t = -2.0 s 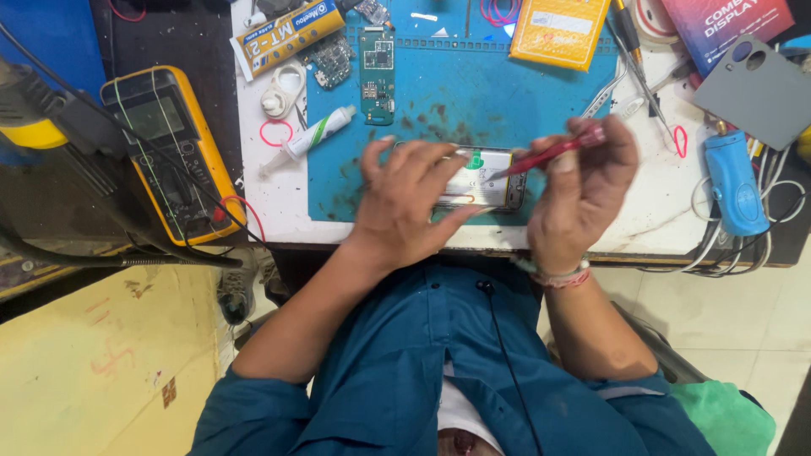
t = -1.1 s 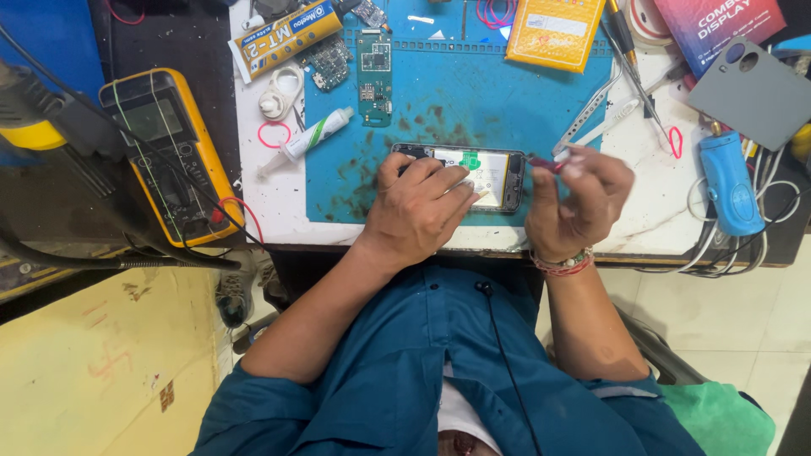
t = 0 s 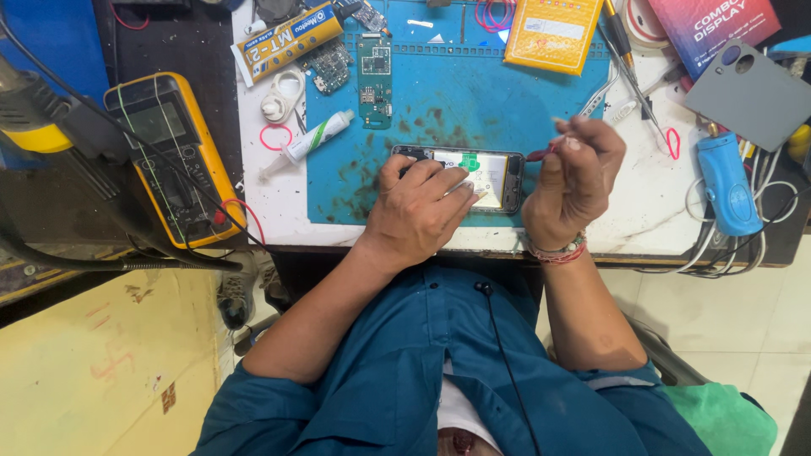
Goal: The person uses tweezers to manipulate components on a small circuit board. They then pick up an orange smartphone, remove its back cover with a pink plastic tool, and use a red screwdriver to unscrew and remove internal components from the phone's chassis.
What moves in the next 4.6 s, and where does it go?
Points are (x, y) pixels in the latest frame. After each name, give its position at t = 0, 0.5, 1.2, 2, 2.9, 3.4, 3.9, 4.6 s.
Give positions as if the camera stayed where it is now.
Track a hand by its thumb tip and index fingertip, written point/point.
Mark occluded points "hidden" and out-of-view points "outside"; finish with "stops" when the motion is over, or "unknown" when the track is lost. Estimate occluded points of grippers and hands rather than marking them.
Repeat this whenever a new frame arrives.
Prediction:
opened smartphone: (457, 180) (457, 180) (457, 180) (457, 180) (457, 180) (458, 177) (448, 165) (445, 156)
red screwdriver: (545, 153) (548, 148) (541, 173) (564, 200) (539, 208) (543, 207) (526, 181) (536, 173)
left hand: (473, 199)/(469, 190) (473, 199)/(469, 191) (473, 200)/(478, 178) (472, 199)/(468, 192) (455, 133)/(458, 121) (475, 216)/(471, 144) (469, 197)/(460, 136) (474, 194)/(473, 175)
right hand: (560, 152)/(567, 138) (573, 154)/(574, 130) (562, 178)/(594, 159) (578, 209)/(606, 193) (558, 210)/(561, 199) (553, 215)/(569, 202) (535, 185)/(536, 173) (556, 181)/(565, 159)

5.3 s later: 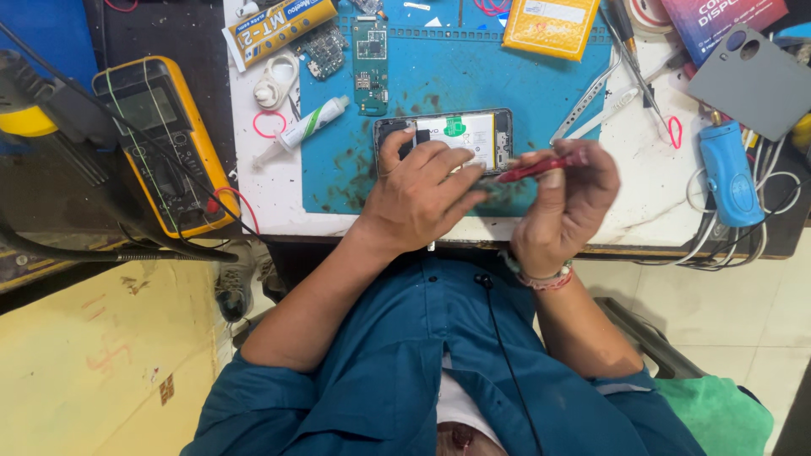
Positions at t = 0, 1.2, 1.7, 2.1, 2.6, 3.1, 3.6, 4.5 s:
red screwdriver: (535, 167) (548, 122) (549, 104) (547, 164) (544, 162) (527, 179) (523, 170) (524, 168)
right hand: (555, 175)/(587, 154) (560, 131)/(592, 109) (564, 111)/(600, 86) (571, 167)/(608, 147) (558, 166)/(591, 149) (513, 181)/(536, 179) (522, 179)/(538, 169) (526, 171)/(537, 162)

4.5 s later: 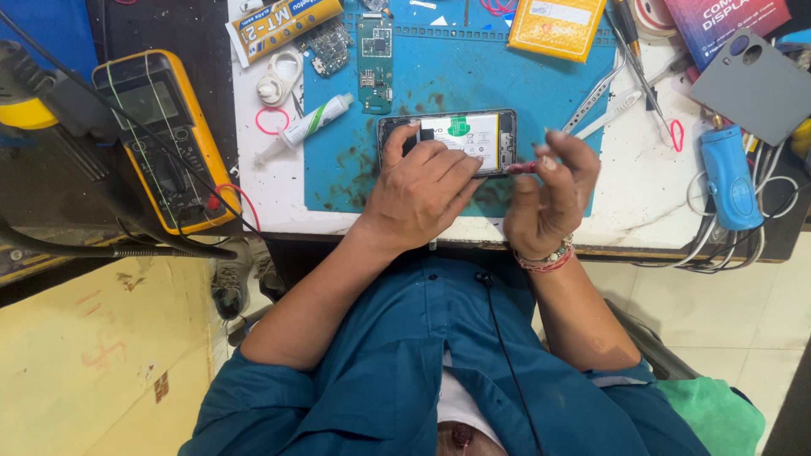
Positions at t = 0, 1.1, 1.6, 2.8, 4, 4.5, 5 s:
opened smartphone: (447, 146) (447, 146) (447, 146) (471, 154) stops
red screwdriver: (527, 167) (537, 155) (593, 146) (474, 118) (463, 107) (470, 103) (462, 112)
left hand: (475, 184)/(475, 160) (480, 187)/(478, 160) (472, 126)/(464, 121) (441, 195)/(415, 110) (448, 193)/(414, 106) (447, 196)/(414, 106) (425, 160)/(414, 145)
right hand: (529, 170)/(540, 161) (549, 158)/(579, 131) (613, 151)/(662, 134) (486, 119)/(516, 91) (475, 104)/(468, 82) (460, 105)/(473, 73) (483, 110)/(508, 75)

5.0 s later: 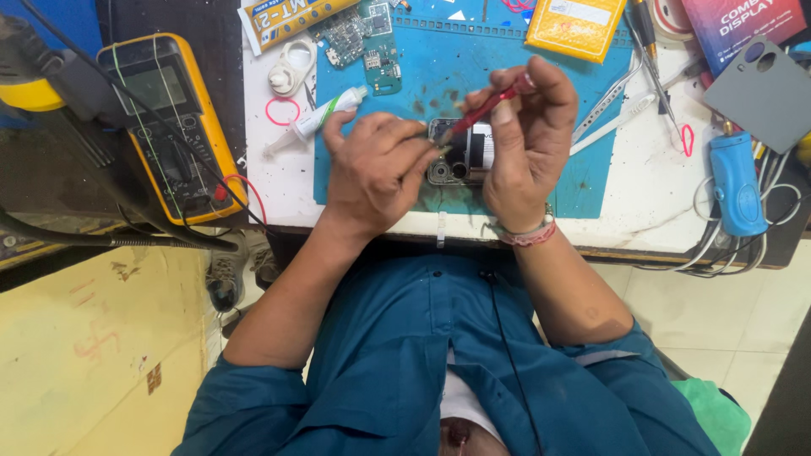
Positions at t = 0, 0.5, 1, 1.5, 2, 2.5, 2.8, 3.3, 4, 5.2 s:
red screwdriver: (483, 109) (457, 111) hidden hidden hidden (446, 104) (499, 109) (494, 138) (494, 145) (484, 133)
left hand: (439, 156)/(429, 141) (425, 150)/(423, 136) (424, 154)/(422, 140) (412, 105)/(432, 62) (409, 142)/(410, 105) (429, 156)/(420, 128) (423, 142)/(419, 130) (414, 162)/(426, 122) (414, 161)/(426, 125) (413, 160)/(428, 134)
right hand: (504, 108)/(533, 74) (471, 110)/(483, 86) (434, 113)/(425, 100) (458, 107)/(445, 88) (440, 110)/(439, 89) (463, 94)/(473, 62) (512, 115)/(543, 85) (512, 144)/(539, 119) (505, 147)/(529, 127) (507, 132)/(502, 112)

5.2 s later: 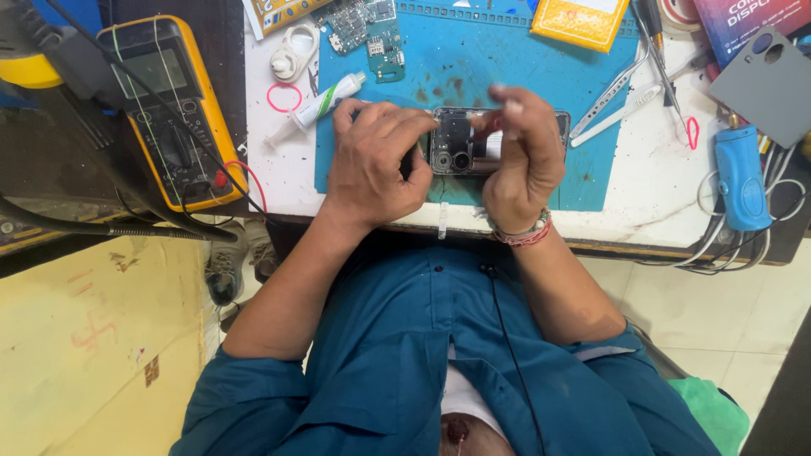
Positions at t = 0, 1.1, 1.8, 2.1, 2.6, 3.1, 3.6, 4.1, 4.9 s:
red screwdriver: (488, 124) (558, 123) (503, 167) (473, 167) (481, 148) (493, 132) (487, 152) (477, 147) (514, 75)
gray double-ring camera lens cover: (452, 161) (452, 161) (452, 161) (448, 165) (447, 164) (449, 162) (455, 161) (450, 162) (490, 60)
left hand: (416, 151)/(431, 125) (459, 132)/(463, 117) (451, 188)/(444, 143) (445, 184)/(441, 153) (446, 181)/(440, 151) (447, 181)/(445, 131) (448, 182)/(448, 129) (448, 183)/(447, 135) (449, 182)/(447, 126)
right hand: (511, 123)/(507, 102) (568, 130)/(616, 107) (476, 173)/(478, 157) (453, 182)/(470, 158) (456, 170)/(480, 159) (455, 156)/(481, 142) (474, 160)/(481, 149) (453, 156)/(478, 172) (507, 77)/(514, 47)

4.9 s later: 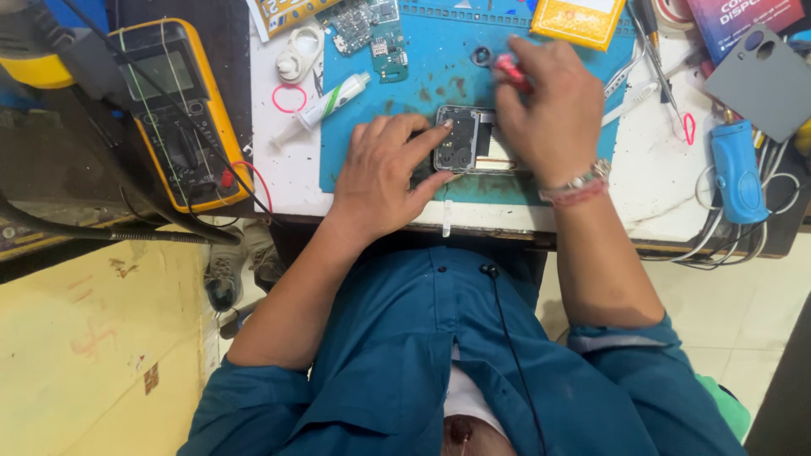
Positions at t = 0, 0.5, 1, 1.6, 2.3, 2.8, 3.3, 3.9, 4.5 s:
red screwdriver: (512, 72) (508, 141) (457, 161) (451, 161) (445, 160) (477, 139) (473, 150) (447, 182) hidden
left hand: (449, 180)/(447, 124) (448, 180)/(445, 126) (443, 181)/(444, 126) (443, 180)/(442, 131) (443, 180)/(439, 132) (445, 176)/(443, 141) (431, 154)/(432, 139) (428, 157)/(430, 142) (437, 96)/(450, 77)
right hand: (505, 75)/(511, 45) (490, 144)/(554, 102) (446, 167)/(471, 163) (452, 148)/(447, 133) (460, 145)/(447, 129) (496, 142)/(524, 112) (486, 155)/(507, 131) (437, 187)/(445, 193) (445, 170)/(443, 168)

